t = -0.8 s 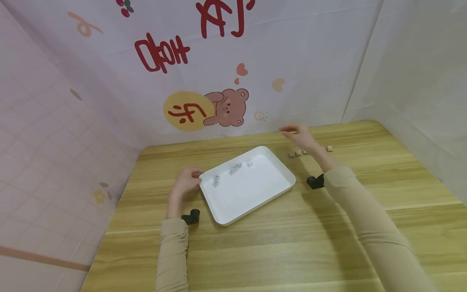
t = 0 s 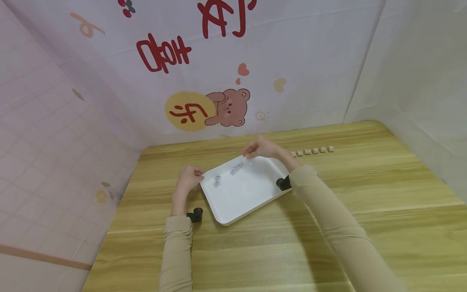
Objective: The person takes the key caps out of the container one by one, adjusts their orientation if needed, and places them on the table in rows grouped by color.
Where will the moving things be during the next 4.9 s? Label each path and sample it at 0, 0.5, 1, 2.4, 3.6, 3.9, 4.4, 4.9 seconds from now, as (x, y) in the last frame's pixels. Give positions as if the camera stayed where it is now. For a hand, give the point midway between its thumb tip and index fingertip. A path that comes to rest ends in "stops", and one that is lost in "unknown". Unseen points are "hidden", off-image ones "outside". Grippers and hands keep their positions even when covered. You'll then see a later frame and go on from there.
white keycap: (250, 162) (251, 163) (252, 165) (284, 154) (295, 161) stops
right hand: (245, 157) (252, 163) (253, 166) (285, 156) (297, 162) (295, 155) (259, 150) (243, 163)

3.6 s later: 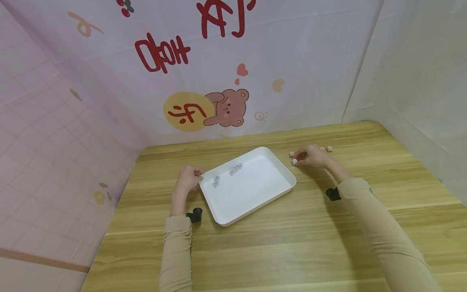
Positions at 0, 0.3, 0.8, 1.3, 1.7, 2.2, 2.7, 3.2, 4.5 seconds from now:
white keycap: (239, 166) (239, 166) (239, 166) (239, 166) (242, 168) (245, 167) (252, 154) (274, 147) (302, 160)
right hand: (296, 162) (294, 156) (258, 150) (242, 164) (243, 169) (246, 170) (251, 156) (275, 148) (302, 161)

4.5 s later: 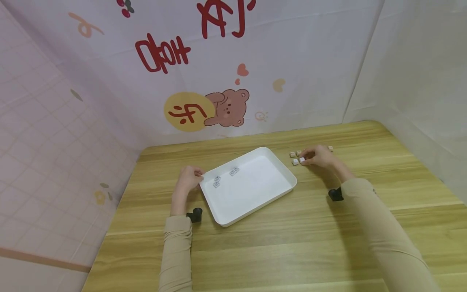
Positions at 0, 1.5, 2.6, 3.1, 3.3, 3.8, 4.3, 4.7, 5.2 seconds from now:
white keycap: (236, 170) (236, 170) (240, 170) (240, 167) (242, 163) (252, 155) (277, 153) (300, 154) (309, 158)
right hand: (302, 161) (237, 162) (240, 173) (240, 169) (242, 166) (251, 158) (276, 155) (300, 156) (310, 159)

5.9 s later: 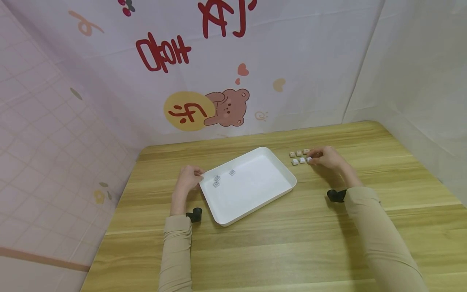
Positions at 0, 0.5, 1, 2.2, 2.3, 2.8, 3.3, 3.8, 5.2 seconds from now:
white keycap: (232, 172) (232, 172) (232, 172) (236, 172) (236, 171) (250, 160) (273, 153) (302, 149) (318, 158)
right hand: (309, 159) (283, 145) (243, 156) (238, 175) (238, 173) (248, 161) (270, 156) (300, 150) (317, 155)

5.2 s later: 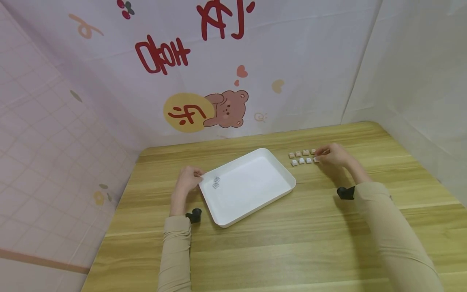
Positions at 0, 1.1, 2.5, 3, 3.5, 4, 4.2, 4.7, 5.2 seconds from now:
white keycap: (215, 185) (215, 185) (219, 181) (238, 166) (270, 155) (305, 151) (316, 153) (324, 159) (324, 159)
right hand: (317, 156) (226, 168) (218, 182) (237, 169) (270, 157) (308, 150) (318, 153) (325, 159) (317, 145)

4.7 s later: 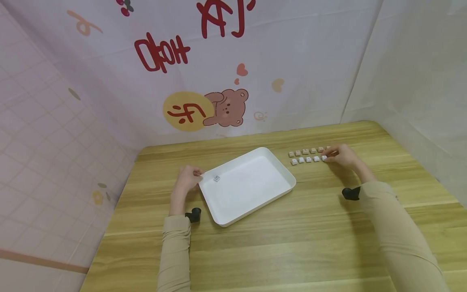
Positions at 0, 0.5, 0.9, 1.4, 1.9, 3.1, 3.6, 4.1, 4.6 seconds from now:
white keycap: (217, 178) (217, 178) (217, 178) (217, 178) (217, 178) (224, 178) (239, 164) (260, 153) (301, 147)
right hand: (325, 158) (317, 144) (272, 142) (221, 167) (219, 180) (224, 177) (235, 165) (260, 155) (303, 148)

